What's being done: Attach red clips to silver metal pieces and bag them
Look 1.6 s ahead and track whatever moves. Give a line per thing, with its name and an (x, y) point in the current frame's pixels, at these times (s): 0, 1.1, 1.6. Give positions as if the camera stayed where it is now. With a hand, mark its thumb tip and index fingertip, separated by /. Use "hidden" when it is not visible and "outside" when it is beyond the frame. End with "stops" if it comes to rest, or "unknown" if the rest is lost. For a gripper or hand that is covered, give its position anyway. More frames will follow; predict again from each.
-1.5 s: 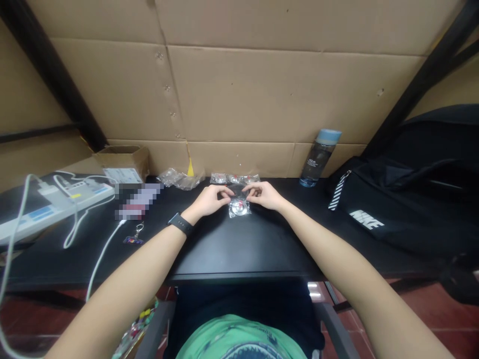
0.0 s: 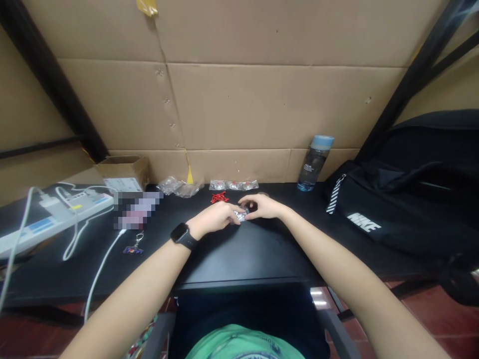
left hand: (230, 219)/(240, 227) (236, 217)/(239, 217) (236, 219)/(239, 218)

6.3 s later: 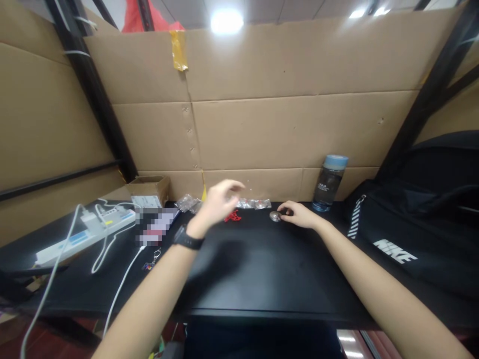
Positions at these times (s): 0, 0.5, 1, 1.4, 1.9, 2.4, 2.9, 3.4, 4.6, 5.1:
bunch of clear plastic bags: (186, 203) (192, 202) (190, 195) (187, 192) (196, 190) (185, 199) (188, 204) stops
empty clear plastic bag: hidden hidden hidden hidden (217, 205) (230, 217) (238, 240) (246, 244) (255, 251) (255, 251)
left hand: (236, 201)/(242, 194) (201, 206)/(199, 204) (181, 189)/(181, 189) (179, 192)/(178, 191) (191, 188)/(189, 190) (176, 193)/(176, 192) (211, 202)/(212, 196) (245, 237)/(253, 233) (222, 220)/(222, 217) (227, 221)/(224, 220)
right hand: (282, 217)/(278, 212) (277, 220)/(275, 213) (280, 218)/(277, 212) (277, 217)/(274, 210) (225, 210)/(219, 204) (241, 216)/(238, 215) (246, 226)/(240, 218) (282, 209)/(277, 207) (276, 221)/(271, 215) (278, 223)/(273, 216)

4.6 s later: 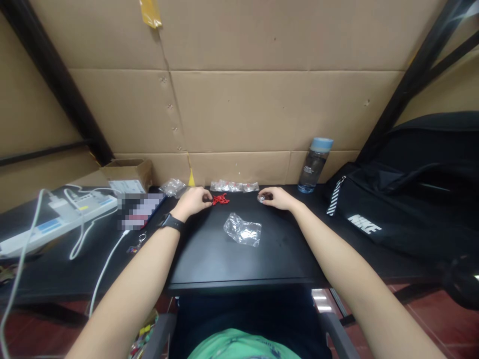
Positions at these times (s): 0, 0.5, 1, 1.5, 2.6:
right hand: (264, 203)/(259, 197) (266, 204)/(261, 197) (267, 199)/(262, 187) (261, 198)/(256, 187) (262, 198)/(256, 188)

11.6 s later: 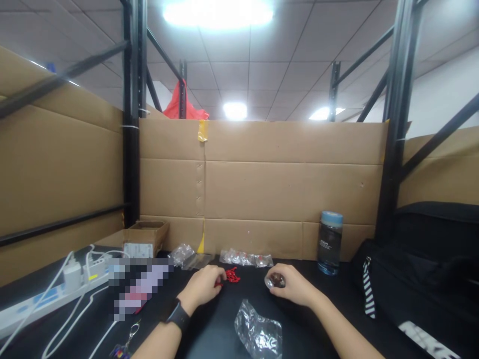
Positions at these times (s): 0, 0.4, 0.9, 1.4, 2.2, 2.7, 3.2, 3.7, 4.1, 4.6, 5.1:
round silver metal piece: (272, 281) (268, 288) (264, 291) stops
small red clip: (220, 281) hidden hidden hidden hidden hidden hidden hidden hidden hidden (233, 282)
left hand: (216, 288)/(224, 283) (216, 283)/(224, 284) (218, 280)/(224, 281) (221, 279)/(226, 280) (216, 284)/(221, 280) (218, 285)/(224, 282) (225, 291)/(224, 288) (225, 288)/(223, 293) (224, 283)/(224, 286) (229, 287)/(231, 283) (232, 287)/(234, 283)
right hand: (274, 292)/(268, 282) (273, 294)/(264, 290) (266, 302)/(260, 292) (269, 301)/(261, 293) (273, 295)/(262, 293) (268, 297)/(260, 286) (266, 300)/(259, 288) (266, 299)/(260, 285) (269, 297)/(258, 287) (272, 298)/(258, 291) (267, 304)/(257, 290)

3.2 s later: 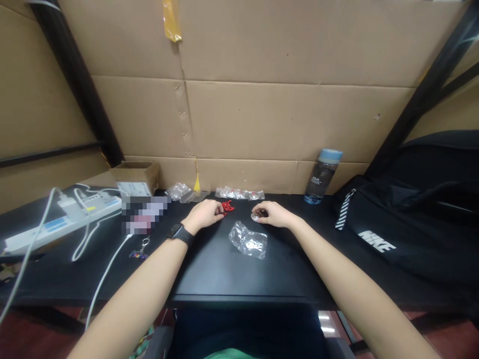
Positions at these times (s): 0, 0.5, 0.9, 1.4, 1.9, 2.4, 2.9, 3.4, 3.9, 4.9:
round silver metal piece: (257, 215) (257, 215) (256, 215) (257, 216) (256, 216) (255, 212) (246, 209) (246, 209) (246, 209) (242, 213)
small red clip: hidden hidden hidden hidden (229, 210) (229, 210) (236, 208) (241, 210) stops
left hand: (222, 216)/(222, 214) (223, 214)/(220, 218) (221, 211)/(221, 213) (226, 213)/(227, 210) (228, 213)/(230, 210) (231, 211)/(232, 209) (239, 210)/(240, 209) (244, 211)/(245, 210) (244, 210)/(245, 209) (242, 214)/(242, 216)
right hand: (258, 221)/(252, 213) (258, 221)/(253, 212) (260, 219)/(251, 213) (263, 220)/(252, 216) (259, 223)/(251, 215) (254, 221)/(248, 210) (248, 221)/(245, 199) (247, 220)/(246, 200) (246, 221)/(246, 203) (241, 220)/(242, 212)

